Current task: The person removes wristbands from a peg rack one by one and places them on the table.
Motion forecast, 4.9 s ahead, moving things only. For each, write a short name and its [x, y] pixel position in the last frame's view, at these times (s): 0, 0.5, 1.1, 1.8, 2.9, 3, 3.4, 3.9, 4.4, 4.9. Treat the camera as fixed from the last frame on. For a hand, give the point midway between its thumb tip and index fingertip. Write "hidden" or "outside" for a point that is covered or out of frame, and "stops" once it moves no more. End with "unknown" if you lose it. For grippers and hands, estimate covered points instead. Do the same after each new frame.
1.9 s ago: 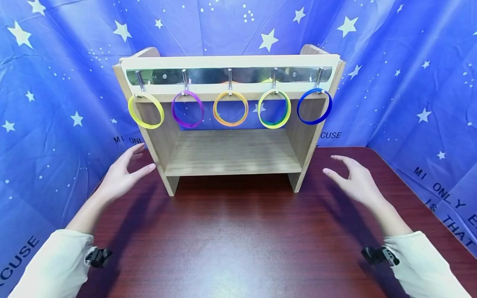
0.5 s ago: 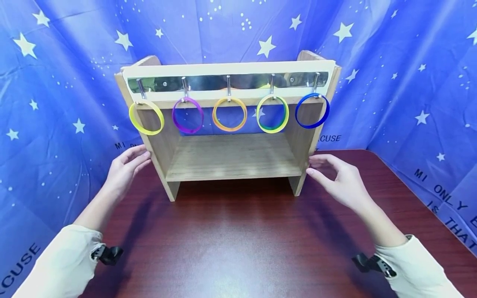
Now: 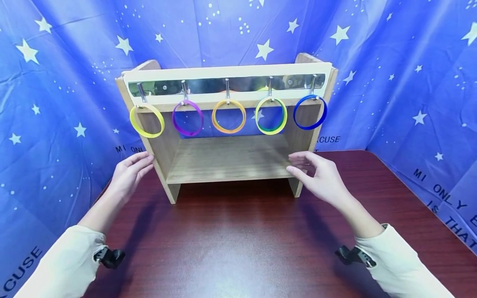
right hand: [294, 164] [272, 163] [245, 163] [220, 163] [194, 162] [192, 161] [181, 158] [171, 147] [162, 137] [157, 136]

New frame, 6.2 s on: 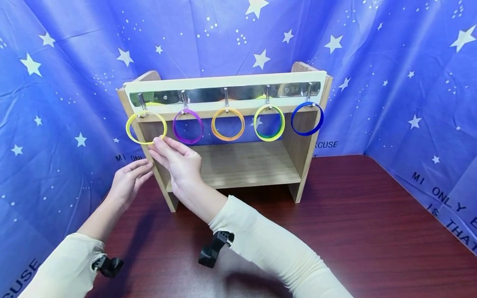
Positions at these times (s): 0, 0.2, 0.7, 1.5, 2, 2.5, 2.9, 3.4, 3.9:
yellow wristband: [146, 128] [145, 128] [150, 129] [152, 138] [164, 153] [168, 176] [170, 186] [167, 199] [164, 212]
right hand: [158, 139] [158, 137] [164, 139] [168, 144] [179, 155] [183, 174] [183, 181] [181, 193] [177, 206]

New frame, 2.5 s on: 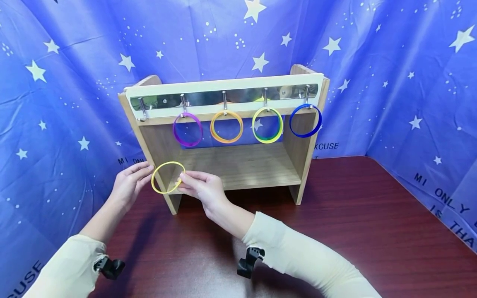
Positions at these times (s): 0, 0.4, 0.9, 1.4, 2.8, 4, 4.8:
yellow wristband: [168, 178] [170, 188] [168, 201] [165, 214] [168, 246] stops
right hand: [183, 176] [183, 183] [181, 195] [177, 208] [179, 238] [178, 237] [187, 208]

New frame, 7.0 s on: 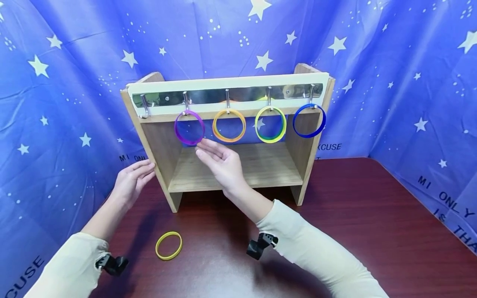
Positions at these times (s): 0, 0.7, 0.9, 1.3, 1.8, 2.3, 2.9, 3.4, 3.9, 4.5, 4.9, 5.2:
purple wristband: [190, 128] [191, 128] [191, 128] [186, 126] [184, 131] [187, 145] [191, 160] [196, 171] [199, 179] [210, 184] [208, 192] [208, 198]
right hand: [201, 147] [202, 139] [203, 138] [199, 137] [198, 141] [203, 149] [208, 161] [211, 173] [214, 179] [223, 185] [222, 192] [222, 197]

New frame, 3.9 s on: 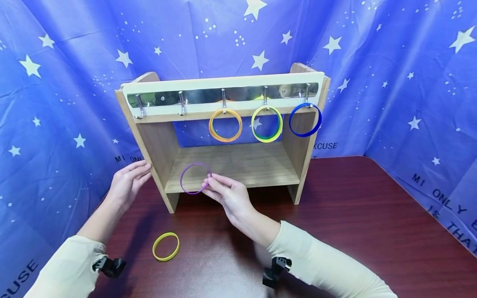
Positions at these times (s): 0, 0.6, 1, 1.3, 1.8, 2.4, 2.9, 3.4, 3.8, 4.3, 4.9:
purple wristband: [195, 179] [206, 184] [205, 193] [205, 199] [204, 209] [198, 228] [193, 242] [191, 248] stops
right hand: [211, 179] [220, 185] [219, 192] [219, 197] [218, 207] [210, 225] [204, 235] [202, 239] [205, 238] [207, 237] [216, 215]

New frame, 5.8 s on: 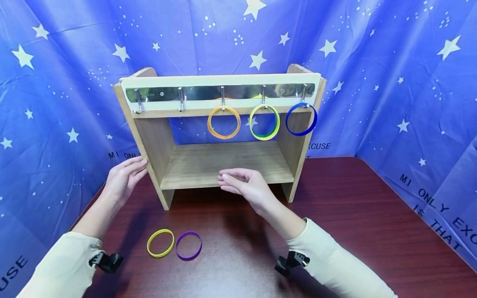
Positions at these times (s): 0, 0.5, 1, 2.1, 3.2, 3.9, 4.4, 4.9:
orange wristband: [224, 123] [224, 123] [224, 123] [227, 121] [220, 128] [217, 148] [216, 158] [217, 163]
right hand: [225, 176] [229, 156] [233, 144] [237, 134] [237, 135] [234, 148] [232, 157] [233, 162]

